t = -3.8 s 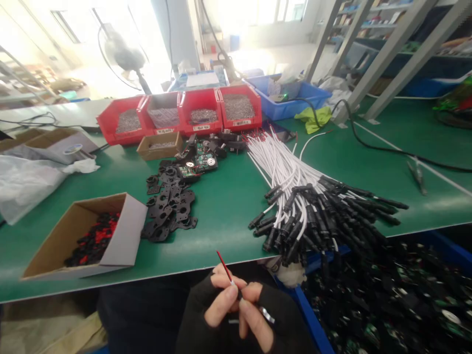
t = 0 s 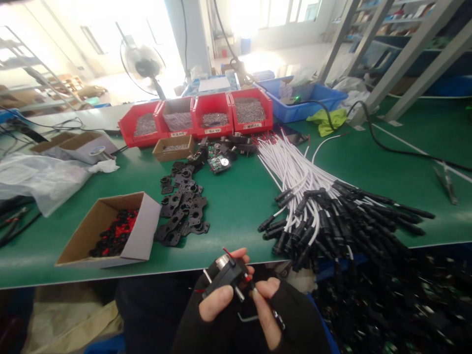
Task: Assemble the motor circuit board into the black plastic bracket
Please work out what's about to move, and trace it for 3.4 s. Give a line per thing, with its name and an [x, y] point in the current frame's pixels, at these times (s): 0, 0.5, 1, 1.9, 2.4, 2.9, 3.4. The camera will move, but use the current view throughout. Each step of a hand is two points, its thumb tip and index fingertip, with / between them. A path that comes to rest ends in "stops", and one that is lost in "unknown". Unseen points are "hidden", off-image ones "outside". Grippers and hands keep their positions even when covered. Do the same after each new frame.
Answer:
white cable with red wire and black connector: [252, 317] [253, 319] [255, 350] [256, 321] [256, 326] [226, 335] outside
black housing with motor and circuit board: [226, 277] [236, 284] [235, 291] [235, 287] [236, 293] [236, 297] [250, 302]
small silver wrench: [279, 320] [279, 314] [280, 309] [277, 320] [287, 332] hidden hidden
left hand: [226, 279]/[240, 252] [239, 285]/[241, 256] [235, 298]/[243, 265] [246, 300]/[241, 261] [243, 306]/[240, 265] [251, 315]/[235, 255] [259, 328]/[243, 265]
right hand: [263, 295]/[255, 288] [259, 291]/[251, 288] [254, 292]/[251, 318] [253, 301]/[254, 282] [266, 304]/[262, 295] [258, 313]/[256, 290] [245, 315]/[251, 311]

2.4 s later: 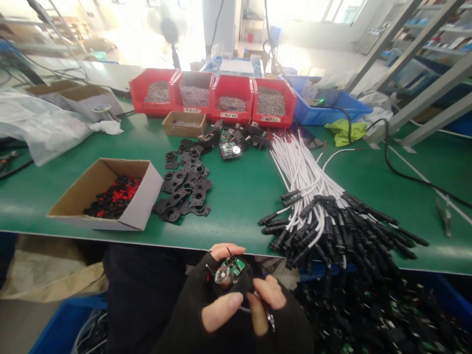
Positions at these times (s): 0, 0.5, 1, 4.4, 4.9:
white cable with red wire and black connector: [245, 310] [216, 313] [249, 343] [232, 312] [229, 316]
black housing with motor and circuit board: [234, 276] [235, 280] [243, 287] [224, 274] [222, 270]
left hand: [241, 290]/[241, 252] [248, 299]/[238, 241] [249, 312]/[241, 252] [224, 276]/[237, 261] [234, 276]/[225, 253]
right hand: [253, 292]/[252, 283] [249, 298]/[248, 277] [234, 298]/[238, 296] unknown

